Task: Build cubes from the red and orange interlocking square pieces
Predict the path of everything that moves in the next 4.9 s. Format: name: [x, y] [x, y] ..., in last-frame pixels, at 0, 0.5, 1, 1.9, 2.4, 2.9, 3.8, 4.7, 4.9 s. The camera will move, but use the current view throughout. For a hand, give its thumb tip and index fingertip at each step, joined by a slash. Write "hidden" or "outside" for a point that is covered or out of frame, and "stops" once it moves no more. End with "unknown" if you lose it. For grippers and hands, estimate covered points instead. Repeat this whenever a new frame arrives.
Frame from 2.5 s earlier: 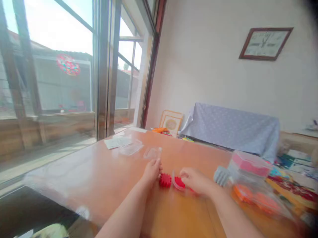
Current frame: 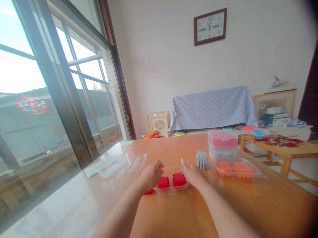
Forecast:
red interlocking square piece: [149, 191] [149, 185] [149, 174] [165, 183] [160, 184] [160, 184] [160, 184] hidden hidden
red interlocking square piece: hidden hidden [147, 192] [147, 192] [147, 192] [147, 192] [142, 181] [162, 185] [162, 185]
left hand: [161, 171]/[163, 170] [147, 194]/[150, 179] [148, 182]/[151, 172] [163, 183]/[171, 186] [155, 174]/[161, 170] [151, 178]/[157, 174] [143, 185]/[145, 175] [158, 187]/[161, 193] [158, 187]/[160, 194]

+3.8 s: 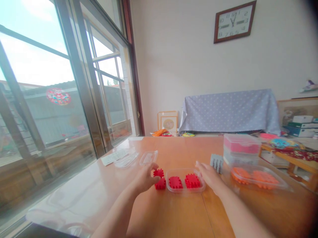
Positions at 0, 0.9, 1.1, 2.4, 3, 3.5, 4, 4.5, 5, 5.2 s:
red interlocking square piece: [158, 174] [178, 180] [178, 180] [175, 180] [175, 180] hidden hidden hidden hidden hidden
red interlocking square piece: [160, 183] hidden hidden [160, 184] [158, 177] [174, 177] [176, 180] [173, 178] stops
red interlocking square piece: hidden hidden hidden hidden [161, 185] [161, 184] [161, 183] [160, 183] [160, 171] [167, 168]
left hand: [157, 179]/[159, 170] [173, 182]/[176, 188] [173, 182]/[175, 189] [158, 193]/[160, 179] [158, 183]/[159, 175] [174, 186]/[175, 175] [172, 182]/[177, 181] [157, 188]/[161, 176] [160, 176]/[162, 170] [168, 174]/[170, 169]

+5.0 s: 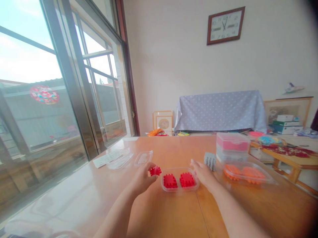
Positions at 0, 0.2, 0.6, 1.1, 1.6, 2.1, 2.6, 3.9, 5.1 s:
red interlocking square piece: [155, 171] [162, 168] [184, 176] [186, 177] [183, 177] [183, 177] [183, 177] hidden hidden
clear plastic lid: [144, 158] [144, 158] [144, 158] [144, 158] [144, 158] [143, 158] [143, 159] [173, 171] [173, 174]
left hand: [155, 177]/[157, 171] [162, 174]/[164, 169] [185, 180]/[185, 173] [181, 181]/[185, 179] [155, 168]/[158, 166] [145, 168]/[147, 165] [146, 167]/[147, 168] [156, 171]/[160, 169] [158, 169]/[157, 171]
right hand: [192, 160]/[190, 167] [192, 159]/[191, 167] [193, 159]/[191, 167] [193, 163]/[194, 171] [190, 168]/[189, 172] [186, 167]/[185, 172] [188, 164]/[190, 173] [189, 167]/[193, 174] [183, 168]/[183, 167]

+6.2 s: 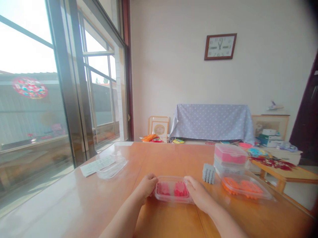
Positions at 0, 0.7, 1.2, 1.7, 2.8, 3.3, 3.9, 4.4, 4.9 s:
clear plastic container: [173, 192] [178, 196] [177, 194] [176, 195] [182, 192] [223, 188] [250, 184] [250, 183] [256, 189]
clear plastic lid: [173, 187] [179, 192] [177, 190] [177, 190] [183, 188] [227, 185] [255, 178] [256, 177] [262, 182]
left hand: [157, 181]/[157, 182] [172, 183]/[173, 180] [169, 186]/[171, 179] [170, 185]/[171, 179] [166, 186]/[164, 192] [192, 186]/[186, 193] [182, 193]/[181, 198] stops
right hand: [187, 184]/[183, 180] [186, 182]/[182, 183] [180, 185]/[178, 176] [182, 185]/[180, 176] [203, 191]/[199, 185] [237, 191]/[227, 191] [256, 179]/[256, 187] [257, 180]/[260, 185] [246, 189]/[242, 189]

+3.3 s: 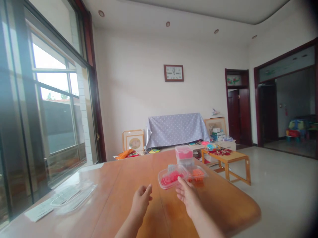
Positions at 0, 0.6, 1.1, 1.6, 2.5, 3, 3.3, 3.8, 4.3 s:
clear plastic container: [173, 178] [192, 171] [192, 170] [193, 172] [189, 172] stops
clear plastic lid: [172, 175] [192, 165] [192, 165] [192, 167] [189, 167] stops
empty clear plastic container: [74, 198] [74, 198] [74, 198] [74, 198] [74, 198] [95, 188] [107, 183] [130, 193] [131, 193]
left hand: [152, 185]/[150, 193] [149, 195]/[149, 200] [150, 195]/[149, 201] [150, 196]/[149, 201] [98, 197]/[99, 196] unknown
right hand: [181, 177]/[180, 180] [195, 166]/[198, 172] [195, 166]/[200, 169] [188, 174]/[190, 176] [155, 200]/[156, 204] stops

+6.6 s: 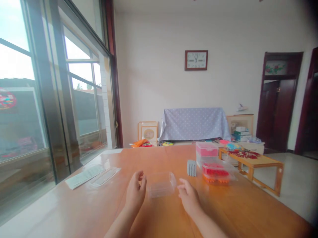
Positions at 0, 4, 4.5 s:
stack of grey interlocking pieces: [192, 169] [143, 196] [140, 186]
right hand: [181, 188]/[180, 181] [137, 210]/[139, 197] [133, 197]/[136, 188]

